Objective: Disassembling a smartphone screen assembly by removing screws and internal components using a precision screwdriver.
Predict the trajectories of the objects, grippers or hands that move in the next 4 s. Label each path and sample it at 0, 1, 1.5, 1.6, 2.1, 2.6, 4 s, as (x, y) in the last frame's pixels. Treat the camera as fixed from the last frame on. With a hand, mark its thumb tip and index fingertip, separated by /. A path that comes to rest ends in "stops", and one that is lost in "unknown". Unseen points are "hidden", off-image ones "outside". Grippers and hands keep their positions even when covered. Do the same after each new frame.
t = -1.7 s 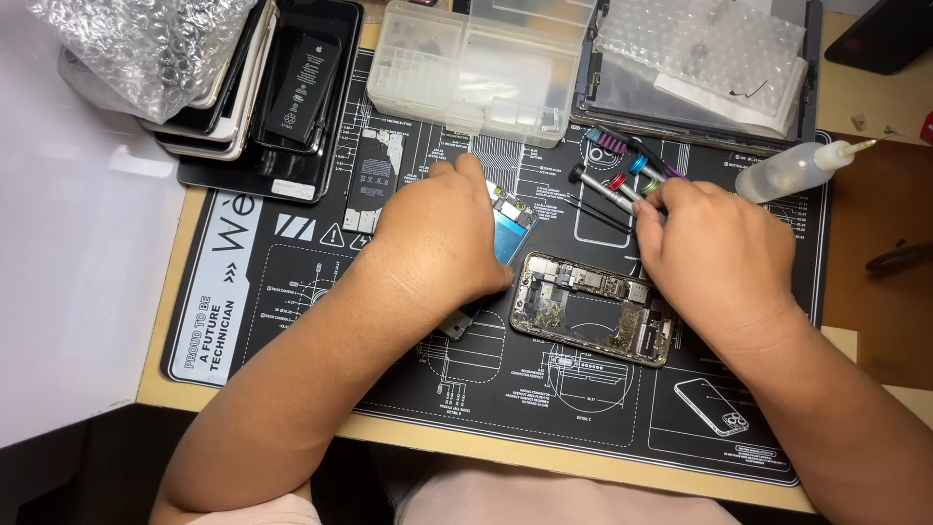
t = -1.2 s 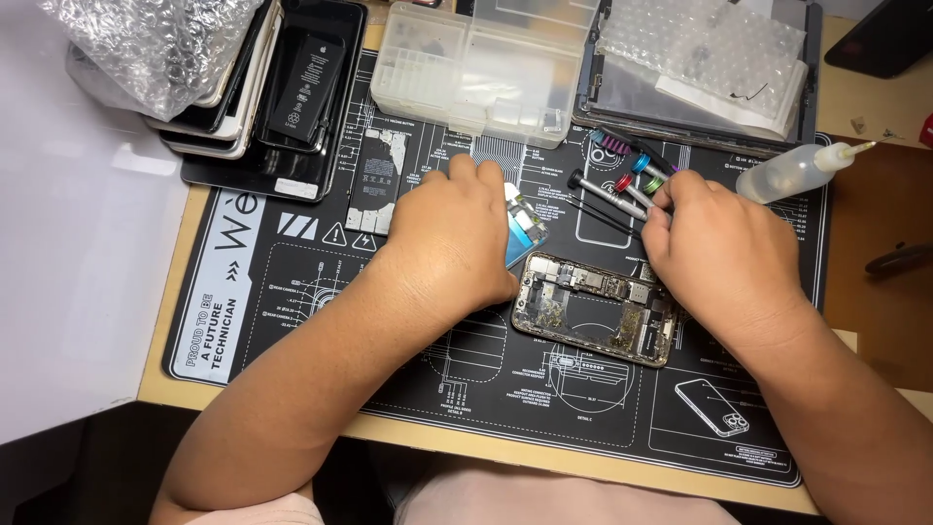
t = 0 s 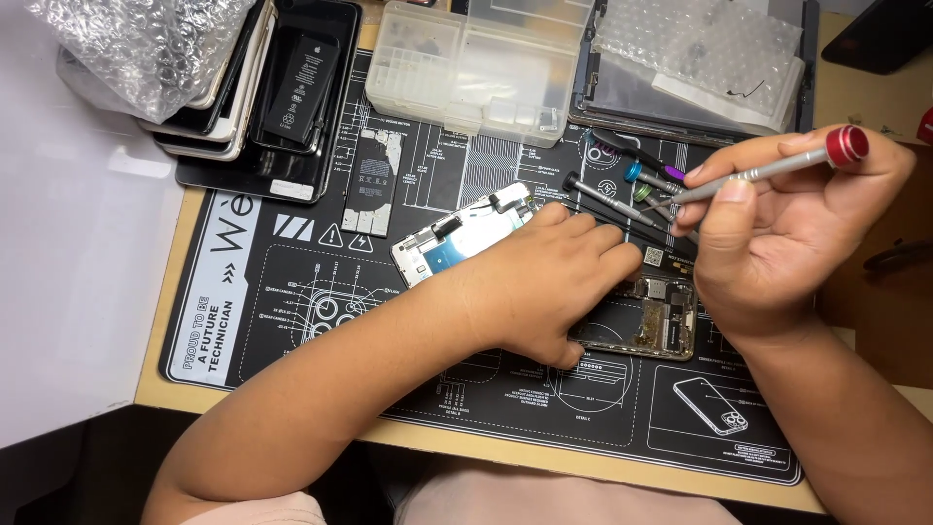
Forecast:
phone screen assembly with blue backing: (459, 238) (504, 245) stops
silver screwdriver with red cap: (758, 174) (596, 229) (586, 231) (586, 230) (581, 229) (572, 225) (578, 220)
left hand: (572, 360)/(617, 274) (505, 273)/(475, 189) (513, 278)/(471, 201) (519, 276)/(472, 202) stops
right hand: (739, 173)/(809, 157) (586, 242)/(646, 203) (575, 245)/(622, 206) (576, 243)/(621, 205) (571, 243)/(616, 207) (559, 240)/(598, 198) (567, 238)/(615, 187)

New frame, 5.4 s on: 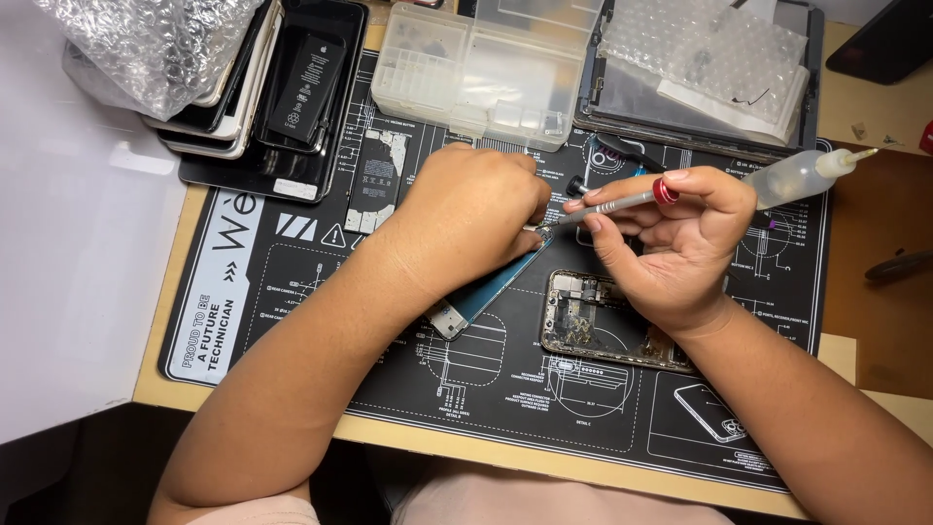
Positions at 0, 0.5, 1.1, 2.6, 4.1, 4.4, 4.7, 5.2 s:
phone screen assembly with blue backing: (488, 284) (482, 270) stops
silver screwdriver with red cap: (612, 206) (631, 210) (566, 200) (541, 181) (556, 169) (563, 166) (571, 158) (563, 162)
left hand: (527, 238)/(523, 221) (511, 184)/(493, 189) (482, 187)/(472, 186) (477, 174)/(469, 184) (479, 183)/(469, 188) (478, 183)/(473, 191) (487, 191)/(489, 204) (494, 191)/(489, 203)
right hand: (594, 219)/(674, 174) (614, 224)/(694, 199) (558, 224)/(598, 172) (534, 199)/(564, 141) (549, 191)/(593, 121) (557, 186)/(607, 114) (560, 182)/(613, 123) (552, 185)/(606, 134)

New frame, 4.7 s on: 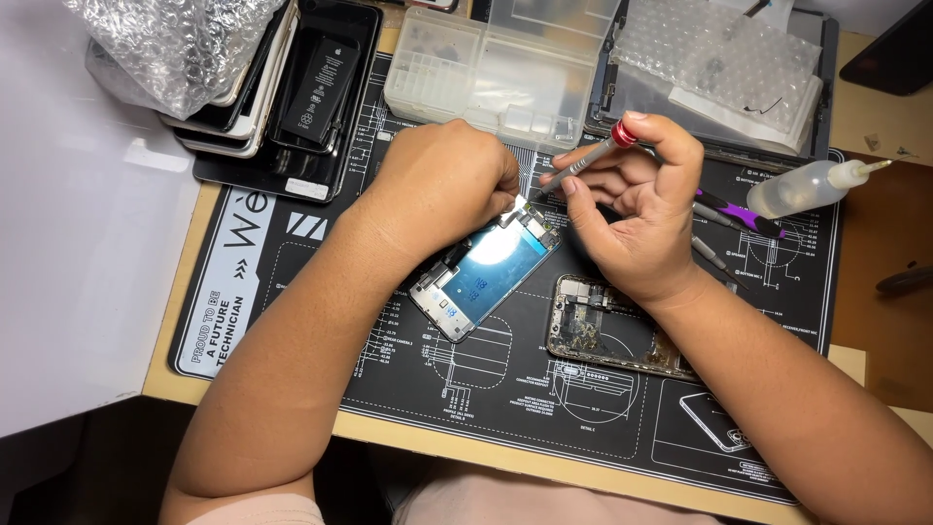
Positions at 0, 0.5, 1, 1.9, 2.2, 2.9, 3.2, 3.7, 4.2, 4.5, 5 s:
silver screwdriver with red cap: (582, 163) (574, 167) (604, 152) (603, 155) (597, 157) (598, 155) (597, 156) (660, 148) (672, 152) stops
left hand: (496, 194)/(498, 207) (503, 194)/(498, 207) (512, 94)/(498, 96) (491, 94)/(485, 94) (485, 91)/(489, 86) (480, 91)/(485, 84) (480, 86)/(486, 78) (526, 210)/(536, 197) (534, 228)/(532, 214) (535, 228)/(531, 217) (539, 214)/(529, 215)
right hand: (570, 186)/(625, 130) (561, 189)/(617, 141) (588, 172)/(657, 126) (587, 176)/(655, 128) (586, 177)/(651, 126) (584, 175)/(649, 123) (584, 177)/(649, 123) (644, 155)/(738, 112) (654, 160)/(756, 116) stops

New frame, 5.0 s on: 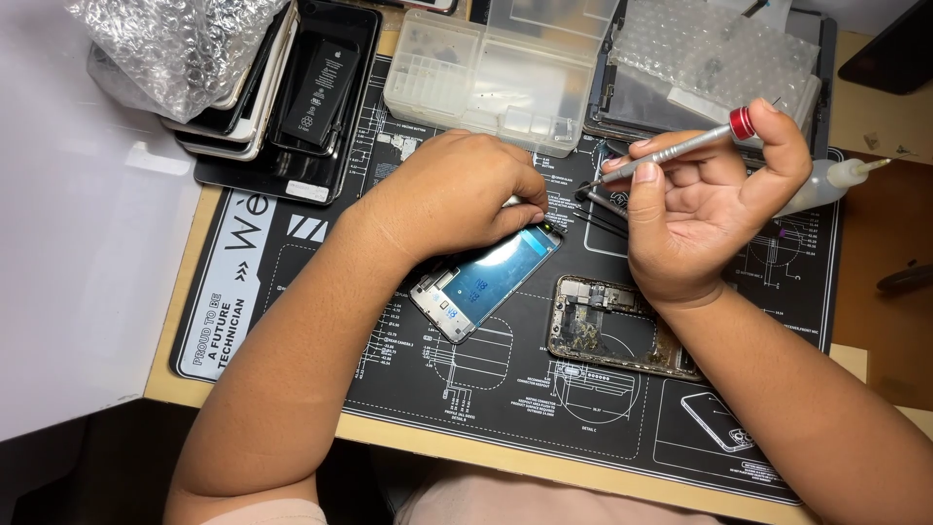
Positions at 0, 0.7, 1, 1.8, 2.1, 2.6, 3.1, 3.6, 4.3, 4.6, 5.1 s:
earpiece speaker with black flex cable: (515, 203) (499, 63) (466, 47) (454, 56) (456, 56) (467, 54) (482, 51) (526, 71) (509, 73) stops
left hand: (539, 215)/(529, 217) (476, 70)/(477, 66) (444, 52)/(436, 54) (441, 71)/(444, 40) (445, 64)/(443, 36) (460, 70)/(458, 26) (449, 66)/(472, 57) (509, 74)/(513, 63) (466, 101)/(474, 72) (478, 103)/(477, 98) (456, 95)/(488, 75)
right hand: (652, 164)/(750, 116) (656, 165)/(759, 121) (653, 165)/(752, 118) (646, 166)/(740, 120) (643, 165)/(736, 120) (639, 165)/(732, 119) (639, 166)/(727, 120) (631, 165)/(719, 118) stops

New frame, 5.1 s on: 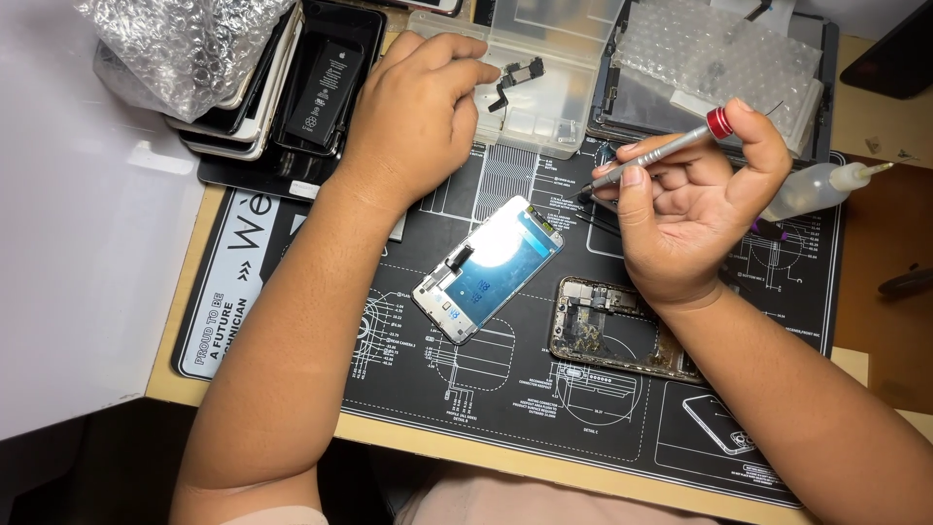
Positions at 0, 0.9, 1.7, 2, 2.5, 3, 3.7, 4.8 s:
phone screen assembly with blue backing: (487, 270) (487, 270) (487, 270) (488, 271) (518, 253) (491, 252) (481, 257) (480, 274)
silver screwdriver with red cap: (657, 153) (656, 153) (624, 172) (620, 173) (628, 169) (664, 182) (658, 189) (655, 184)
left hand: (460, 95)/(493, 76) (460, 105)/(478, 110) (490, 219)/(462, 209) (522, 278)/(466, 217) (522, 289)/(489, 214) (495, 277)/(473, 230) (466, 286)/(501, 226) (461, 329)/(521, 263)
right hand: (637, 166)/(725, 117) (636, 168)/(724, 119) (603, 189)/(673, 143) (597, 191)/(665, 142) (609, 186)/(682, 139) (642, 192)/(739, 157) (637, 199)/(732, 167) (635, 197)/(725, 159)

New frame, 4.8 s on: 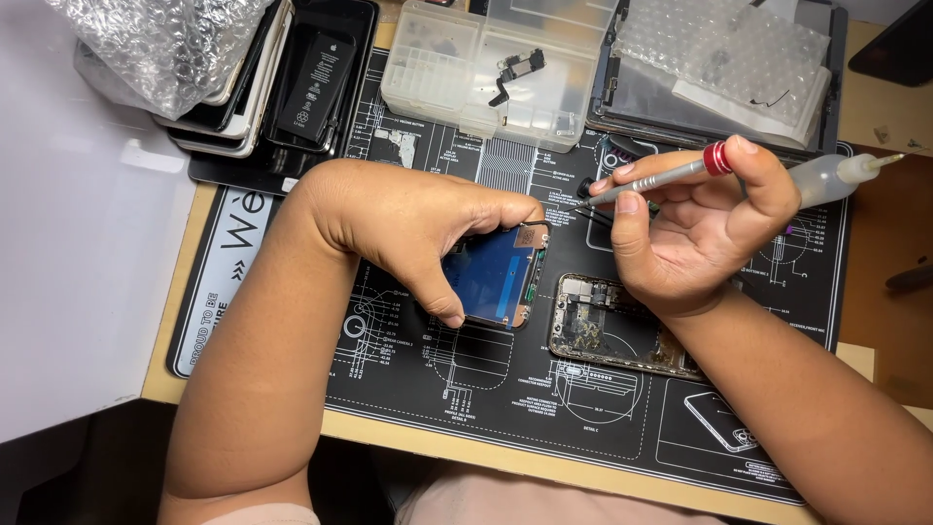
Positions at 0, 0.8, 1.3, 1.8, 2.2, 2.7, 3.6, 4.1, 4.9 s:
phone screen assembly with blue backing: (474, 274) (478, 258) (483, 236) (494, 229) (497, 241) (497, 244) (483, 240) (500, 163) (512, 152)
silver screwdriver with red cap: (655, 179) (640, 171) (636, 182) (622, 205) (601, 212) (592, 219) (592, 220) (629, 207) (632, 188)
left hand: (456, 330)/(517, 262) (485, 306)/(516, 256) (505, 235)/(515, 219) (476, 199)/(524, 158) (485, 184)/(558, 152) (479, 191)/(554, 165) (490, 220)/(544, 174) (479, 151)/(521, 64) (490, 151)/(533, 67)
right hand: (634, 193)/(728, 154) (622, 191)/(732, 136) (637, 194)/(630, 163) (596, 190)/(586, 198) (581, 202)/(575, 207) (573, 209)/(571, 218) (574, 209)/(568, 218) (576, 192)/(581, 179) (591, 168)/(597, 177)

